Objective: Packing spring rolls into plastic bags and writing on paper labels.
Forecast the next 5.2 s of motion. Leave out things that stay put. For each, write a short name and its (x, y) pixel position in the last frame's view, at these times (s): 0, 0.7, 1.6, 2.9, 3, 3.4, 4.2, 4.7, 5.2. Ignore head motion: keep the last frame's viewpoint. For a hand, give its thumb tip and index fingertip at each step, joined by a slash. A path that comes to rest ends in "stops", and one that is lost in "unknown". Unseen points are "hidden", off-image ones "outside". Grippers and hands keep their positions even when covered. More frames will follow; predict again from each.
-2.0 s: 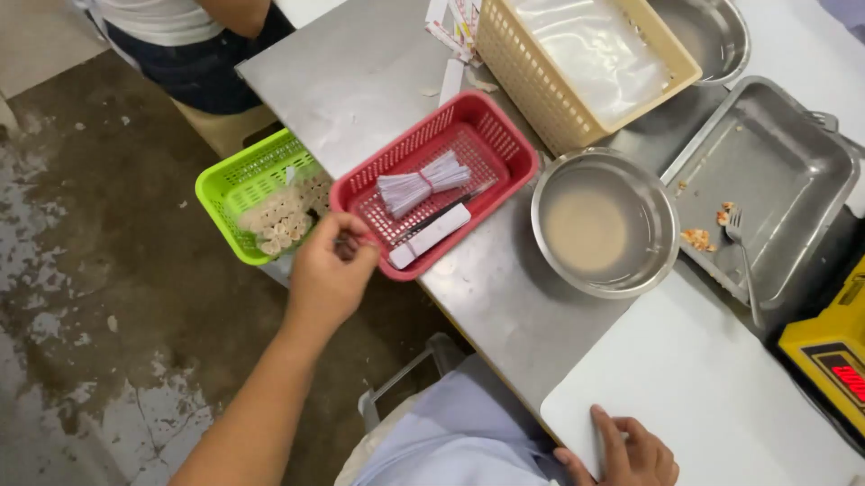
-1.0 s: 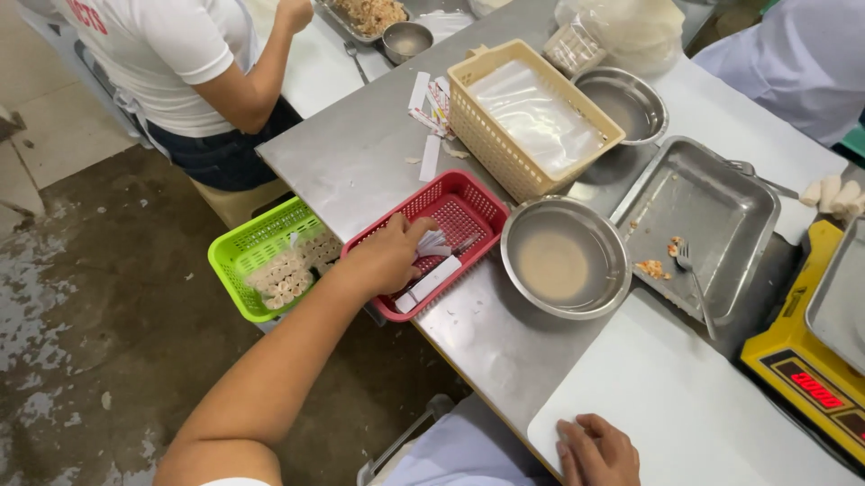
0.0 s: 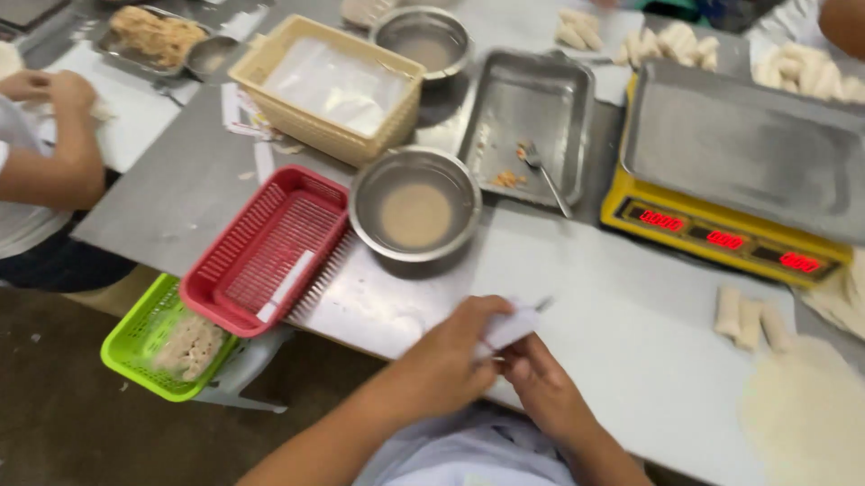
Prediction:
bundle of paper labels with red rubber band: (506, 331) (622, 356) (622, 367) (618, 368) (618, 367) (620, 368) (633, 371) (625, 361) (625, 363)
black pen with clear cap: (524, 321) (651, 350) (717, 377) (723, 390) (710, 391) (720, 386) (713, 365) (704, 382) (703, 385)
left hand: (488, 360)/(503, 304) (616, 362)/(616, 323) (622, 377)/(625, 357) (620, 374)/(622, 355) (620, 374)/(622, 356) (621, 374)/(625, 355) (630, 368)/(632, 351) (625, 369)/(630, 339) (623, 371)/(628, 344)
right hand: (518, 361)/(508, 322) (628, 368)/(637, 345) (688, 342)/(656, 348) (658, 337)/(665, 374) (657, 337)/(663, 376) (656, 339)/(664, 372) (682, 341)/(674, 351) (648, 335)/(662, 374) (655, 336)/(665, 374)

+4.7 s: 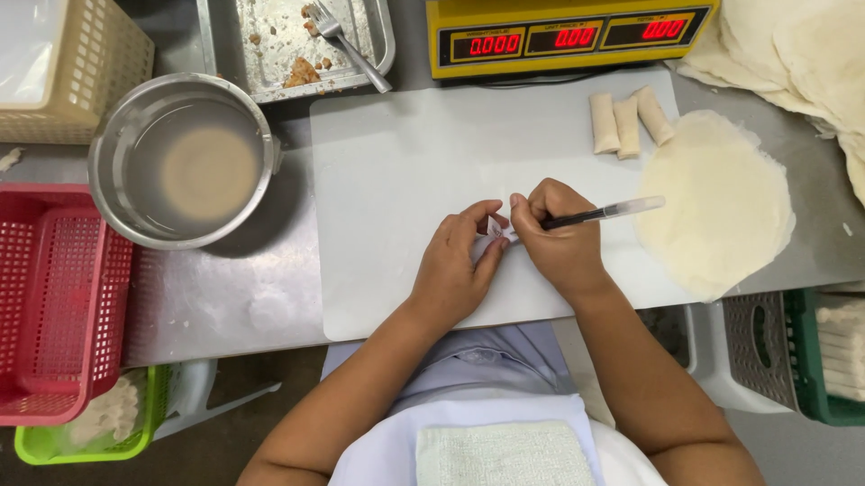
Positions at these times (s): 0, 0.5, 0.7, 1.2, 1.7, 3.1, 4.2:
black pen with clear cap: (587, 216) (585, 220) (582, 221) (569, 192) (615, 197) (591, 192) (591, 223)
left hand: (501, 241)/(496, 207) (501, 244)/(498, 213) (503, 244)/(501, 218) (505, 245)/(499, 230) (498, 243)/(491, 225) (502, 245)/(504, 238) (503, 243)/(496, 227)
right hand: (516, 193)/(541, 228) (523, 190)/(542, 228) (522, 193)/(542, 229) (517, 209)/(526, 223) (566, 177)/(556, 198) (534, 201)/(545, 214) (526, 194)/(547, 231)

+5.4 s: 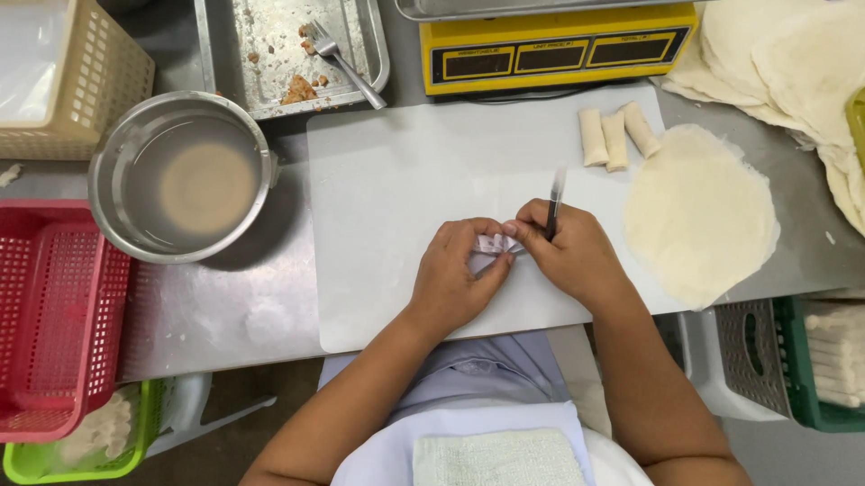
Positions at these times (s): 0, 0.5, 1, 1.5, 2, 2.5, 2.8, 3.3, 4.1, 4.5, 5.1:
black pen with clear cap: (553, 216) (594, 231) (588, 228) (606, 211) (551, 212) (625, 230) (584, 232) (581, 224) (549, 220) (625, 235) (582, 230)
right hand: (511, 224)/(517, 236) (513, 205)/(538, 235) (520, 200)/(537, 236) (531, 197)/(549, 229) (514, 222)/(520, 233) (536, 196)/(551, 221) (515, 204)/(536, 238) (520, 201)/(537, 236) (508, 221)/(519, 236) (529, 200)/(552, 225) (516, 205)/(537, 239)

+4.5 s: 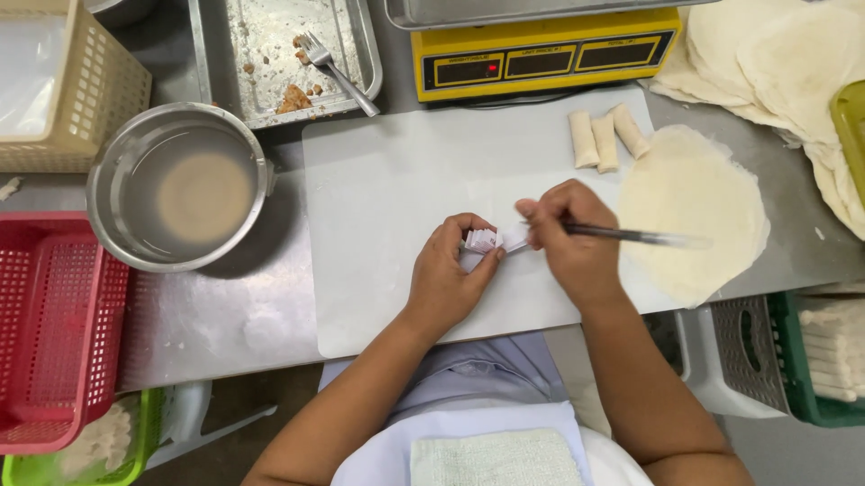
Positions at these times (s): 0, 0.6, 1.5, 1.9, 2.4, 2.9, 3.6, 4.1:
black pen with clear cap: (615, 234) (573, 230) (551, 219) (613, 218) (568, 228) (568, 224) (546, 219) (606, 226)
right hand: (520, 201)/(543, 225) (508, 206)/(529, 239) (512, 227)/(513, 235) (520, 200)/(533, 220) (504, 209)/(530, 239) (507, 207)/(531, 237) (504, 225)/(511, 238) (511, 204)/(537, 230)

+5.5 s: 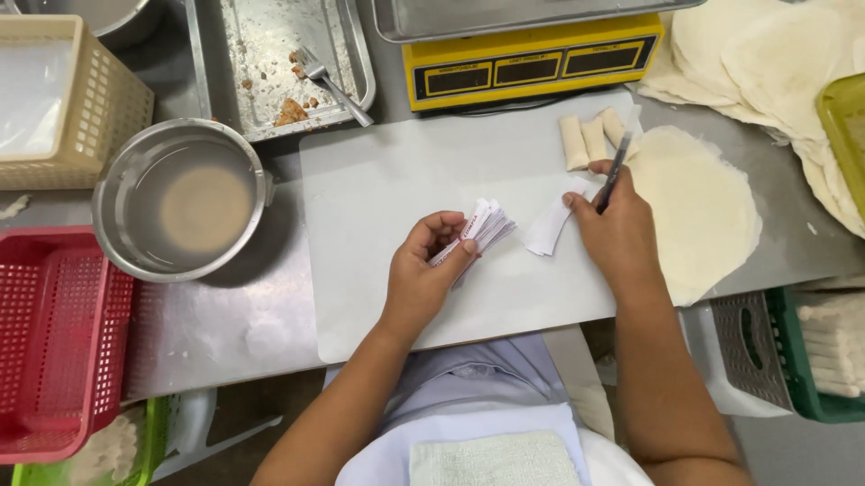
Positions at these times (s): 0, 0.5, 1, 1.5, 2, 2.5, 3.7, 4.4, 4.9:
bundle of paper labels with red rubber band: (472, 239) (470, 241) (470, 243) (436, 261) (372, 270) stops
black pen with clear cap: (614, 173) (573, 198) (535, 213) (560, 195) (605, 263) (622, 243) (557, 239) (542, 259) (541, 260)
white paper label strip: hidden hidden hidden (478, 238) (497, 278) (505, 266) (475, 233) stops
white paper label strip: hidden hidden hidden hidden hidden hidden (453, 283) (463, 269) (464, 269)
left hand: (474, 247)/(464, 223) (474, 253)/(464, 229) (467, 254)/(467, 235) (444, 263)/(445, 243) (446, 270)/(453, 248) (477, 266)/(482, 257) (461, 286)/(463, 277) (474, 276)/(475, 269) (475, 275)/(476, 268)
right hand: (575, 195)/(595, 175) (516, 232)/(516, 201) (495, 247)/(487, 219) (505, 225)/(509, 223) (519, 267)/(514, 260) (537, 234)/(541, 220) (515, 237)/(513, 227) (487, 247)/(513, 272) (490, 246)/(513, 273)

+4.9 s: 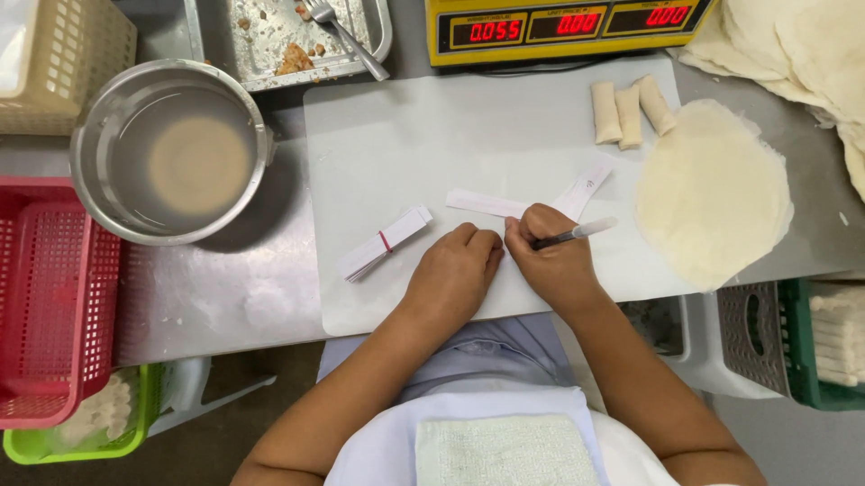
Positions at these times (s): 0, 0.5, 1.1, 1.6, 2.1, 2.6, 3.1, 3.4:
black pen with clear cap: (562, 238) (575, 217) (576, 230) (574, 236) (592, 211) (618, 208) (622, 212) (567, 231)
white paper label strip: (491, 204) (491, 204) (491, 204) (491, 204) (491, 204) (535, 214) (501, 243) (499, 250)
white paper label strip: (504, 251) (519, 250) (612, 194) stops
white paper label strip: hidden hidden (508, 247) (506, 248) (526, 259) (580, 215) stops
left hand: (491, 251)/(491, 243) (503, 244)/(486, 246) (493, 255)/(492, 244) (490, 256)/(493, 251) (497, 257)/(499, 250) (513, 217)/(514, 202) (475, 265)/(475, 252) (483, 255)/(477, 245)
right hand: (508, 220)/(531, 250) (528, 239)/(522, 233) (508, 217)/(534, 249) (512, 216)/(534, 251) (525, 233)/(529, 227) (583, 221)/(578, 217) (568, 211)/(580, 223) (505, 215)/(528, 236)

